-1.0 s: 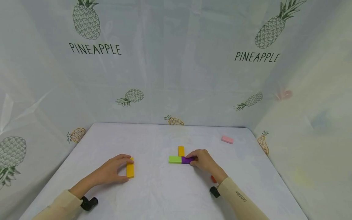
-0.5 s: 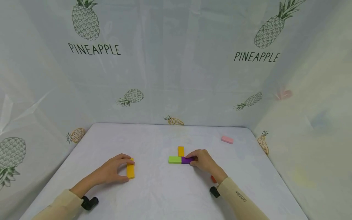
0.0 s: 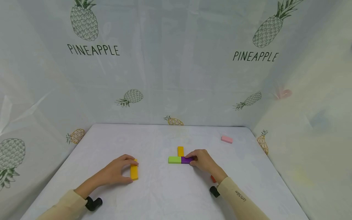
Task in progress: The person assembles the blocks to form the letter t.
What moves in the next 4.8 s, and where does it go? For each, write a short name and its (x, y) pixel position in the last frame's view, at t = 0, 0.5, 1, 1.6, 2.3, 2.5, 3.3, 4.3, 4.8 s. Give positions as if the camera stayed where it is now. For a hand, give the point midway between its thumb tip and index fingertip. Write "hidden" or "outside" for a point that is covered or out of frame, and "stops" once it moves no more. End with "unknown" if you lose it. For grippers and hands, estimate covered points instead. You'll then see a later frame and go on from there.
long yellow block: (134, 170) (139, 170) (150, 172) (166, 173) (179, 176) (181, 176) (182, 177) (182, 175) (182, 173)
left hand: (135, 175) (140, 176) (151, 178) (167, 179) (181, 183) (183, 183) (184, 184) (182, 183) (182, 181)

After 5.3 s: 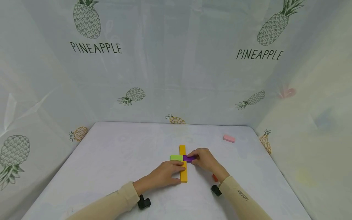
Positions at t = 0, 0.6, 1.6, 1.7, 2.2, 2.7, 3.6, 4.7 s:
right hand: (190, 161) (190, 161) (190, 161) (191, 162) (192, 162) (200, 160) (218, 178) (220, 181)

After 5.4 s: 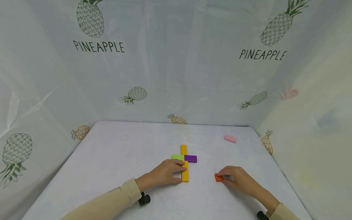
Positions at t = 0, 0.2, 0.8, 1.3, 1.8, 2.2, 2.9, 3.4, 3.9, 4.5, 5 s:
red-orange square block: (219, 177) (219, 178) (215, 180) (205, 184) (198, 185) (193, 187) (192, 187) stops
right hand: (223, 182) (222, 182) (217, 185) (208, 189) (200, 190) (194, 191) (192, 192) stops

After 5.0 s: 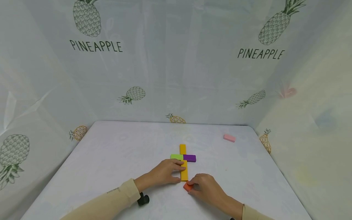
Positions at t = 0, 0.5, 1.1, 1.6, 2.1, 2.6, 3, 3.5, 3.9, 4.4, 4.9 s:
pink block: (229, 137) (229, 137) (229, 137) (229, 137) (229, 137) (229, 137) (228, 137) (228, 137) (228, 138) (226, 140) (223, 147)
right hand: (189, 191) (189, 191) (193, 188) (208, 165) (221, 146) (231, 139) (234, 139) (234, 140) (234, 140) (232, 141) (229, 148)

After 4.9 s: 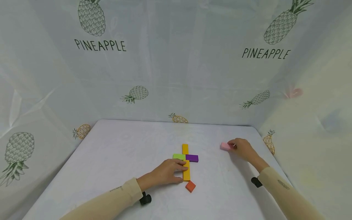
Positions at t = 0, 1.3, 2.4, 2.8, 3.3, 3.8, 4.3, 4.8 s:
pink block: (226, 147) (219, 171) (209, 186) (206, 189) (204, 191) stops
right hand: (232, 148) (224, 174) (212, 190) (209, 194) (206, 196) stops

